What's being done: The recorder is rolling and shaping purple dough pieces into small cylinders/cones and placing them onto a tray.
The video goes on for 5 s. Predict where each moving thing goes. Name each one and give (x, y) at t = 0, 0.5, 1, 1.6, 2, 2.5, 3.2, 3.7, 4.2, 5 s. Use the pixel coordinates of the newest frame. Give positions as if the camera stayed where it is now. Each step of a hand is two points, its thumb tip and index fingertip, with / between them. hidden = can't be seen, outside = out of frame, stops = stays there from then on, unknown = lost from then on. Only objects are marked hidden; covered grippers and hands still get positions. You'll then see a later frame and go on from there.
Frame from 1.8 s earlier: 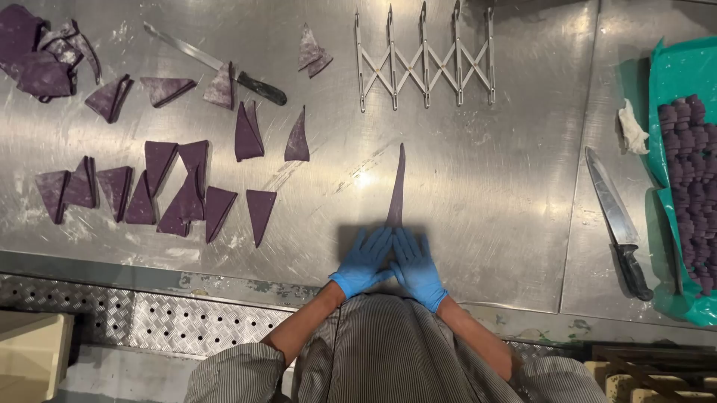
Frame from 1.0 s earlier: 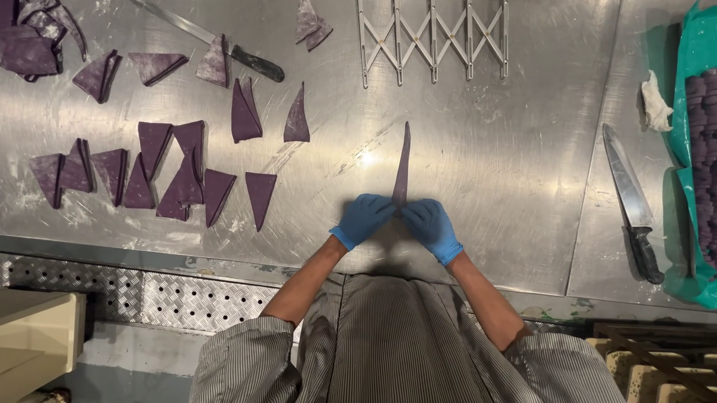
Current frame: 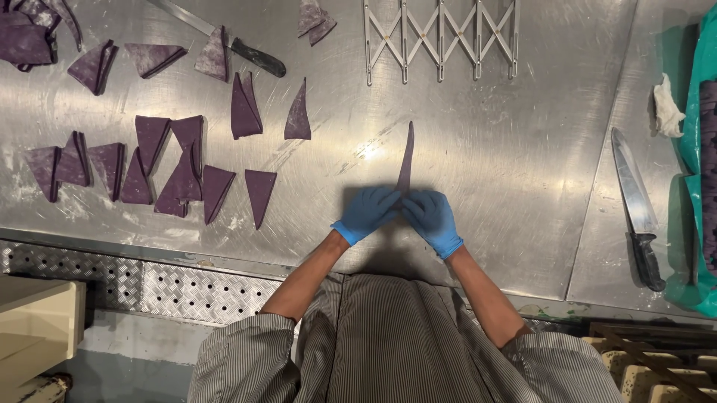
purple dough piece: (403, 182) (405, 177) (406, 166) (413, 164) (423, 189) (443, 204) (506, 246) (529, 252) (509, 237) (544, 220)
left hand: (395, 213)/(397, 193) (396, 202)/(399, 187) (402, 198)/(412, 172) (405, 170)/(417, 160) (419, 203)/(428, 179) (434, 211)/(445, 189) (500, 249)/(515, 236) (525, 260)/(538, 246) (500, 241)/(519, 226) (531, 227)/(547, 205)
right hand: (405, 211)/(406, 199) (405, 203)/(408, 190) (405, 192)/(408, 181) (413, 172)/(419, 129) (427, 203)/(422, 159) (454, 218)/(453, 169) (524, 250)/(518, 206) (545, 250)/(535, 210) (523, 231)/(527, 192) (559, 216)/(569, 187)

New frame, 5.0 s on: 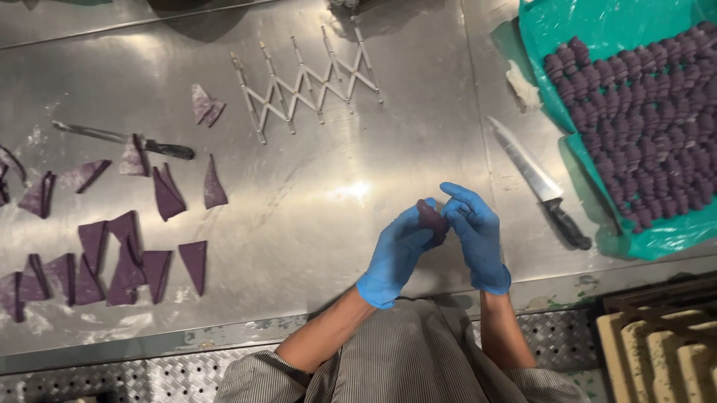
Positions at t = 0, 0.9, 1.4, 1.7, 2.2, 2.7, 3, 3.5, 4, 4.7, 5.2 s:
purple dough piece: (432, 222) (536, 159) (585, 64) (593, 62) (593, 44) hidden hidden hidden hidden hidden hidden
flour-dusted purple dough piece: (214, 188) (214, 188) (214, 188) (214, 188) (214, 188) (214, 198) (227, 187) (247, 271) (259, 315) (229, 308) (297, 265)
left hand: (424, 232)/(433, 208) (517, 167)/(488, 145) (450, 180)/(442, 172) (438, 185)/(435, 175) (352, 225)/(339, 215) (233, 204)/(212, 200) (249, 193)/(245, 195) (274, 265)/(273, 258) (281, 309)/(275, 299) (263, 303)/(260, 290) (318, 289)/(311, 269)
right hand: (447, 214)/(445, 187) (543, 157)/(530, 154) (573, 63)/(588, 62) (584, 60)/(599, 56) (598, 65)/(599, 72) (480, 260)/(479, 255) (424, 236)/(421, 234) (314, 297)/(303, 272) (407, 176)/(414, 167) (364, 239)/(367, 220) (332, 245)/(322, 242)

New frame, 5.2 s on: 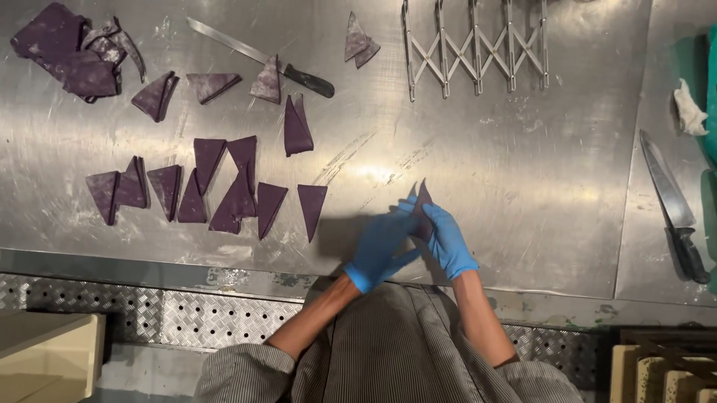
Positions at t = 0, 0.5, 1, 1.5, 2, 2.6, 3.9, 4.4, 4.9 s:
flour-dusted purple dough piece: (421, 213) (421, 215) (397, 213) (396, 209) (397, 192) (393, 200) (401, 202) stops
left hand: (416, 245)/(419, 221) (402, 228)/(405, 220) (401, 264)/(401, 240) (408, 260)/(405, 230) (410, 262)/(406, 228) (401, 261)/(406, 235) (395, 223)/(388, 217) (385, 238)/(387, 222) (394, 228)/(389, 224)
right hand: (428, 203)/(412, 197) (427, 202)/(417, 196) (397, 201)/(390, 201) (397, 195)/(390, 198) (401, 140)/(395, 145) (412, 161)/(417, 145) (406, 227)/(411, 220) (409, 240)/(409, 227) (402, 229)/(407, 221)

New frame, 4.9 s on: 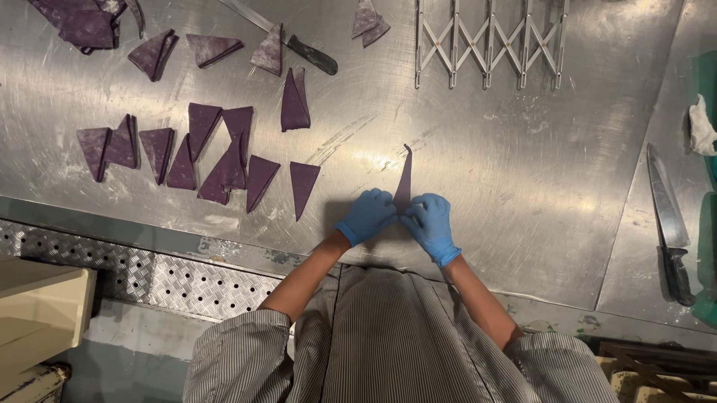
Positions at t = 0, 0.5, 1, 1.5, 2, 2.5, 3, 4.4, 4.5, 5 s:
flour-dusted purple dough piece: (402, 195) (403, 193) (403, 191) (404, 186) (405, 176) (406, 167) (437, 183) (473, 202) (472, 204) (504, 200)
left hand: (395, 218)/(390, 213) (396, 215)/(396, 206) (393, 212)/(394, 202) (397, 208)/(397, 198) (400, 197)/(401, 184) (408, 184)/(422, 169) (429, 187)/(439, 186) (466, 209)/(484, 204) (468, 212)/(485, 205) (499, 201)/(515, 182)
right hand: (402, 220)/(409, 212) (404, 221)/(404, 211) (403, 216)/(404, 205) (403, 211)/(404, 198) (407, 200)/(409, 185) (410, 185)/(414, 169) (444, 189)/(443, 162) (485, 208)/(490, 174) (487, 209)/(493, 176) (510, 211)/(518, 176)

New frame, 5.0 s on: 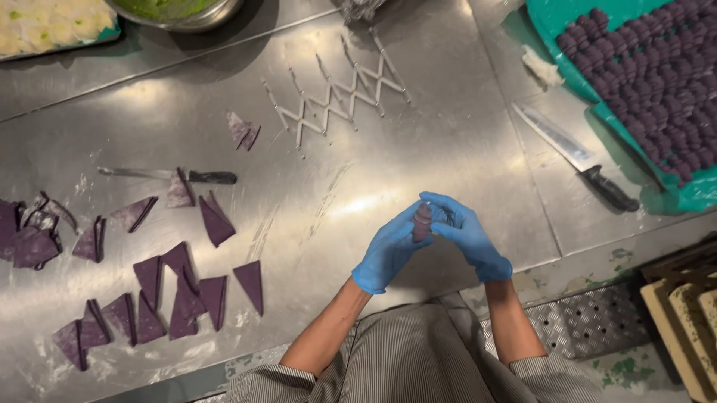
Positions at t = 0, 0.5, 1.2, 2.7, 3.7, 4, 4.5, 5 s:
flour-dusted purple dough piece: (422, 222) (515, 135) (595, 15) hidden hidden hidden hidden hidden
purple dough triangle: (215, 223) (215, 223) (215, 223) (228, 209) (359, 253) (354, 243) (350, 243) (341, 229)
left hand: (412, 227)/(424, 203) (462, 174)/(447, 158) (373, 238)/(340, 225) (256, 214)/(245, 215) (389, 279)/(375, 270) (395, 296)/(384, 274) (409, 292)/(390, 262) (410, 291)/(391, 261)
right hand: (434, 227)/(424, 197) (519, 138)/(511, 141) (590, 15)/(603, 21) (504, 203)/(509, 200) (376, 242)/(370, 249) (370, 238)/(365, 244) (365, 232)/(362, 239) (346, 182)/(344, 191)

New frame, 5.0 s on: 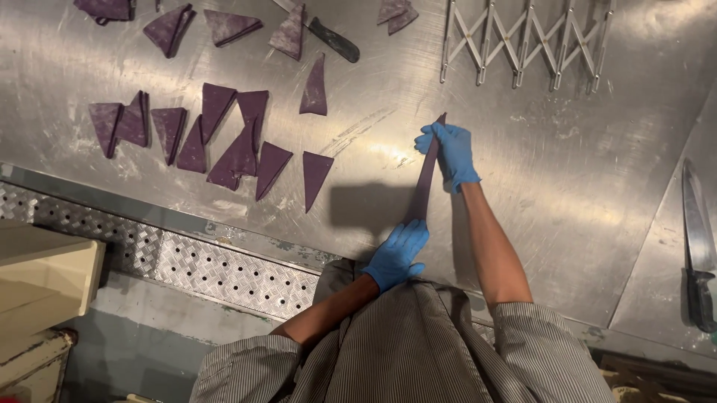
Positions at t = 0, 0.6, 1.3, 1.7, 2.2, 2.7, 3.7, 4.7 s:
purple dough triangle: (423, 188) (424, 180) (417, 206) (417, 211) (420, 209) (418, 209) (418, 200) (418, 196)
left hand: (423, 267)/(425, 230) (424, 268)/(426, 233) (403, 235)/(407, 205) (393, 232)/(397, 221) (407, 228)/(406, 220) (400, 231)/(400, 226) (408, 222)/(408, 207) (406, 220)/(409, 212)
right hand: (435, 124)/(424, 131) (444, 83)/(434, 95) (422, 242)/(429, 226) (423, 244)/(427, 232) (421, 236)/(426, 230) (428, 236)/(429, 227) (417, 226)/(424, 214) (415, 226)/(417, 213)

